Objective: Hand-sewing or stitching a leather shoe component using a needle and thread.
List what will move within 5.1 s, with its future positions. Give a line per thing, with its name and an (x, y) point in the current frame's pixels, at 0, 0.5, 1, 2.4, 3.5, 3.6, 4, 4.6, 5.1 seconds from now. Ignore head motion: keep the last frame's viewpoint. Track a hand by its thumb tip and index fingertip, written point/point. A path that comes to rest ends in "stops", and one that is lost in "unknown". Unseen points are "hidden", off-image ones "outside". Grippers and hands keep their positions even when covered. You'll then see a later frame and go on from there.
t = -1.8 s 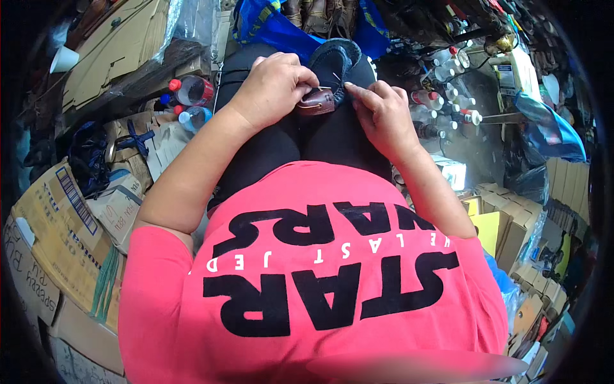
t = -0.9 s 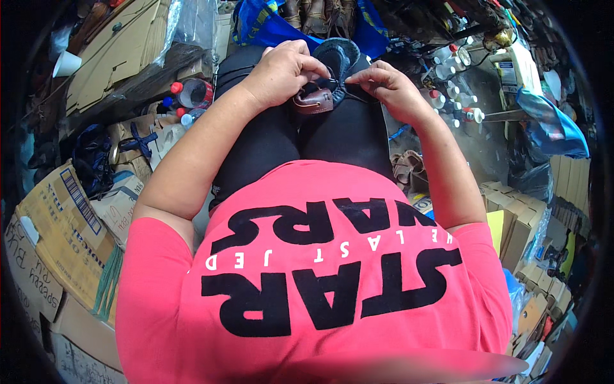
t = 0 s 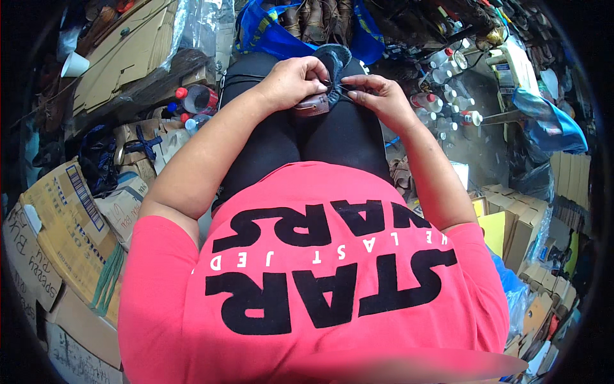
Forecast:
metal sewing needle: (328, 84) (346, 83) (379, 96) hidden hidden hidden (356, 70) hidden hidden
long dark thread: (243, 79) (350, 96) (357, 93) (355, 89) (352, 88) (355, 89) (371, 121) (362, 97) (354, 96)
left hand: (322, 89)/(323, 82) (312, 83)/(308, 79) (320, 83)/(323, 81) (331, 87)/(320, 83) (271, 77)/(272, 76) (244, 76)/(248, 73) (343, 82)/(336, 97) (95, 68)/(92, 63) (263, 91)/(260, 92)
right hand: (349, 97)/(343, 85) (355, 84)/(359, 86) (385, 96)/(384, 100) (404, 122)/(408, 115) (389, 94)/(388, 91) (408, 100)/(407, 98) (384, 46)/(370, 51) (468, 133)/(471, 121) (385, 106)/(393, 104)

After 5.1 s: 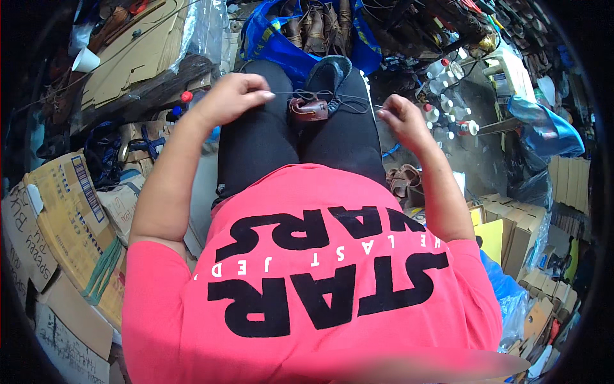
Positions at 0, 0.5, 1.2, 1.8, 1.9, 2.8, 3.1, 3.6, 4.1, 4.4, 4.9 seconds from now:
metal sewing needle: hidden hidden (342, 96) (336, 79) (333, 71) (395, 76) (402, 85) (389, 89) (374, 94) (364, 97) (345, 94)
long dark thread: (350, 103) (353, 102) (342, 102) (330, 91) (329, 92) (312, 77) (311, 82) (356, 100) (261, 78) (353, 99) (349, 100)
left hand: (265, 96)/(261, 97) (254, 74)/(255, 54) (330, 97)/(335, 87) (321, 90)/(337, 76) (325, 80)/(339, 60) (223, 27)/(229, 52) (235, 28)/(229, 52) (206, 49)/(215, 54) (348, 84)/(346, 60) (343, 82)/(339, 63) (333, 84)/(345, 76)
right hand: (381, 113)/(388, 112) (414, 110)/(411, 100) (355, 101)/(349, 95) (352, 103)/(346, 101) (350, 100)/(343, 98) (403, 67)/(383, 66) (405, 74)/(399, 82) (402, 125)/(400, 114) (353, 105)/(367, 107) (373, 111)/(377, 109) (358, 102)/(354, 94)

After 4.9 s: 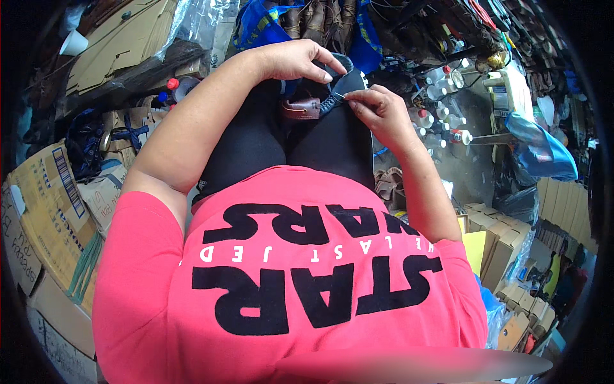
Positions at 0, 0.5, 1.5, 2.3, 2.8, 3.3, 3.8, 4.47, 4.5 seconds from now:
metal sewing needle: (340, 95) (340, 91) (330, 87) (331, 91) (330, 90) (332, 90) (340, 92) hidden hidden
metal sewing needle: hidden hidden (314, 91) (323, 88) (322, 87) (327, 89) stops
long dark thread: (343, 102) (344, 103) (232, 76) (344, 106) (344, 105) (344, 105) (236, 70) (233, 75) (233, 74)
left hand: (328, 83)/(342, 76) (336, 83)/(344, 73) (298, 87)/(307, 83) (305, 82)/(316, 81) (306, 83)/(316, 81) (315, 86)/(323, 84) (315, 88)/(324, 83) (318, 91)/(321, 84) (319, 91)/(322, 84)
right hand: (353, 105)/(349, 96) (352, 98)/(346, 90) (345, 112)/(339, 96) (357, 102)/(341, 92) (356, 103)/(339, 92) (349, 101)/(337, 90) (343, 101)/(337, 91) (338, 100)/(338, 89) (338, 100)/(338, 89)

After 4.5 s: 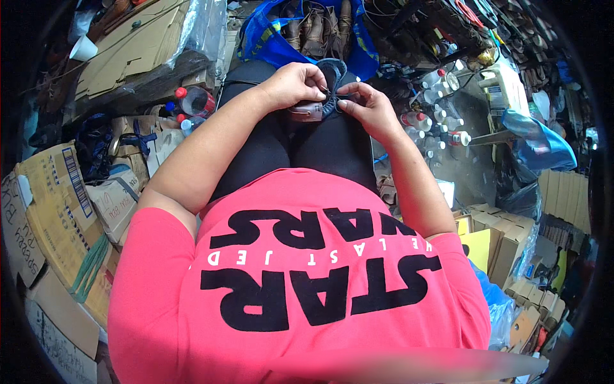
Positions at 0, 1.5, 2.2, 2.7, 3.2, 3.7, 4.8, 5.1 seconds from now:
long dark thread: (240, 83) (334, 95) (348, 100) (354, 102) (330, 98) (348, 104) (340, 105) (339, 105)
left hand: (321, 97)/(324, 91) (312, 94)/(313, 90) (302, 65)/(305, 77) (37, 91)/(33, 93) (269, 93)/(269, 89) (210, 65)/(208, 50) (326, 98)/(330, 93) (328, 94)/(332, 93)
right hand: (339, 104)/(339, 95) (350, 101)/(350, 96) (397, 56)/(382, 61) (492, 177)/(494, 170) (353, 112)/(360, 106) (407, 120)/(404, 112) (347, 108)/(344, 101) (345, 105)/(344, 99)

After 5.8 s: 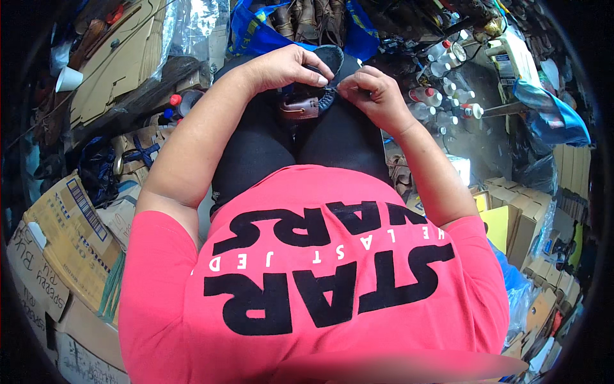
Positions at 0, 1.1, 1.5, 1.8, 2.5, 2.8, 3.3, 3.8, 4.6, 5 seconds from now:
black and brown leather shoe: (313, 84) (315, 84) (317, 83) (317, 83) (322, 79) (326, 82) (318, 88) (322, 91) (316, 88) (316, 88)
metal sewing needle: (332, 88) (337, 85) hidden hidden hidden hidden hidden hidden (343, 95) (341, 93)
long dark thread: (336, 92) (333, 88) (308, 78) (313, 75) (353, 92) (354, 95) (356, 99) (343, 106) (346, 102) (343, 99)
left hand: (325, 85)/(329, 81) (307, 74)/(310, 42) (220, 62)/(218, 81) (225, 24)/(227, 51) (320, 123)/(316, 92) (318, 121)/(309, 102) (331, 82)/(331, 59) (340, 87)/(341, 64) (329, 85)/(339, 77) (329, 86)/(343, 78)
right hand: (345, 95)/(342, 89) (347, 89)/(342, 83) (389, 65)/(384, 70) (413, 53)/(411, 72) (355, 69)/(351, 41) (334, 73)/(349, 68) (425, 126)/(424, 109) (349, 115)/(363, 115) (361, 101)/(355, 94) (356, 99)/(348, 93)

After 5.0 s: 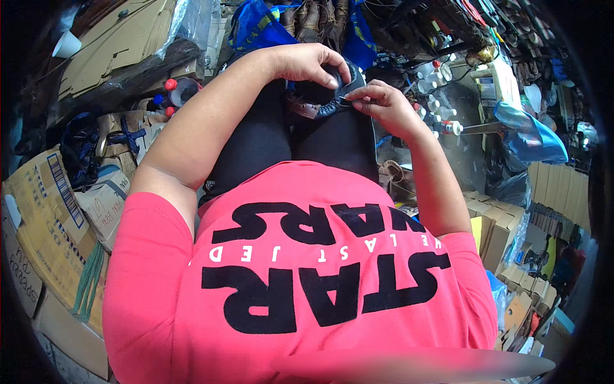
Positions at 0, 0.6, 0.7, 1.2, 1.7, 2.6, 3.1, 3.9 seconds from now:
metal sewing needle: (342, 98) (342, 98) (340, 96) (333, 96) (333, 94) (337, 95) (363, 76) (343, 72)
metal sewing needle: hidden hidden hidden hidden (312, 97) (327, 94) (294, 67) (245, 88)
long dark thread: (343, 104) (345, 103) (277, 104) (259, 72) (233, 72) (234, 71) (347, 99) (265, 96)
left hand: (334, 90)/(347, 84) (308, 78)/(313, 61) (283, 80)/(285, 65) (198, 41)/(213, 30) (299, 94)/(304, 91) (309, 92)/(316, 89) (275, 61)/(278, 59) (234, 87)/(232, 82)
right hand: (356, 105)/(349, 99) (354, 105)/(350, 97) (353, 104)/(348, 97) (350, 119)/(342, 105) (349, 120)/(340, 101) (359, 105)/(343, 96) (351, 85)/(349, 74) (334, 79)/(342, 84)

